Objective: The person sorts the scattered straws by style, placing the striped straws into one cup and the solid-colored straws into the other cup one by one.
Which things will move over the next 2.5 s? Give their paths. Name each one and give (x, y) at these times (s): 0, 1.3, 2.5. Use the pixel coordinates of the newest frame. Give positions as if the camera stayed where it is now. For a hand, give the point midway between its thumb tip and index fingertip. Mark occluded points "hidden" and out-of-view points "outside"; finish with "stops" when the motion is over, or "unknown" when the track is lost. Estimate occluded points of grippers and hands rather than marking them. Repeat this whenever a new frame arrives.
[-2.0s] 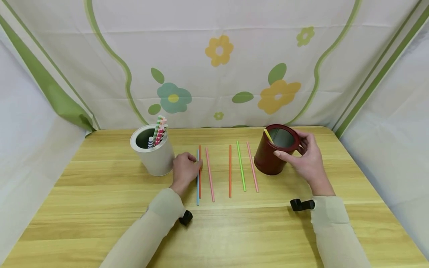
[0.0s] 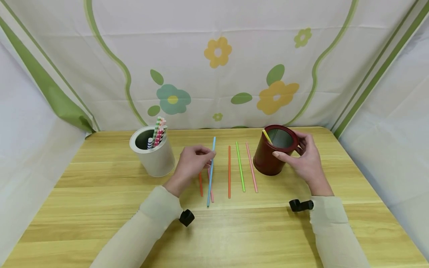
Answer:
blue straw: (211, 171) (235, 119) (256, 118)
left hand: (214, 155) (228, 109) (251, 110)

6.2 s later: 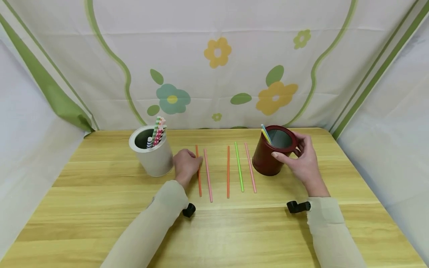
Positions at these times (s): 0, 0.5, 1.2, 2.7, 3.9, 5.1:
orange straw: (198, 171) (196, 171) (198, 170) (202, 163) (227, 128) (253, 111)
left hand: (198, 160) (197, 160) (197, 161) (200, 146) (216, 116) (247, 103)

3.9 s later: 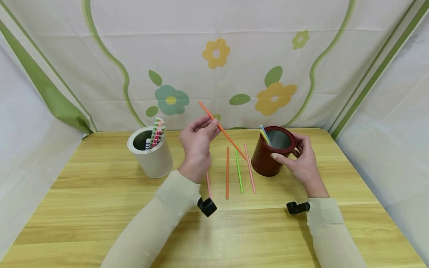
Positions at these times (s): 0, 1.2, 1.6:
orange straw: (223, 131) (250, 114) (259, 122)
left hand: (215, 117) (245, 104) (256, 114)

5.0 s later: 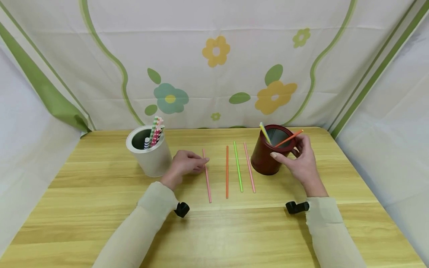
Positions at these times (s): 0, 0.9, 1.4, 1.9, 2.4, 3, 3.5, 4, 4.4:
pink straw: (206, 176) (206, 175) (205, 176) (201, 175) (209, 162) (216, 137) (228, 120) (242, 112) (253, 116)
left hand: (205, 161) (204, 166) (202, 167) (202, 161) (206, 146) (210, 126) (223, 110) (237, 101) (248, 104)

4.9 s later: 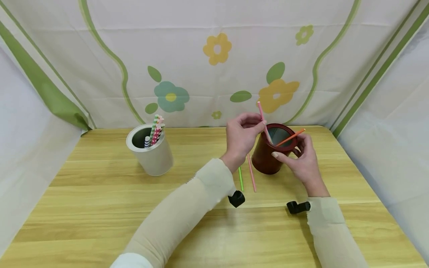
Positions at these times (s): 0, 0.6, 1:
left hand: (266, 119) (271, 129) (271, 131)

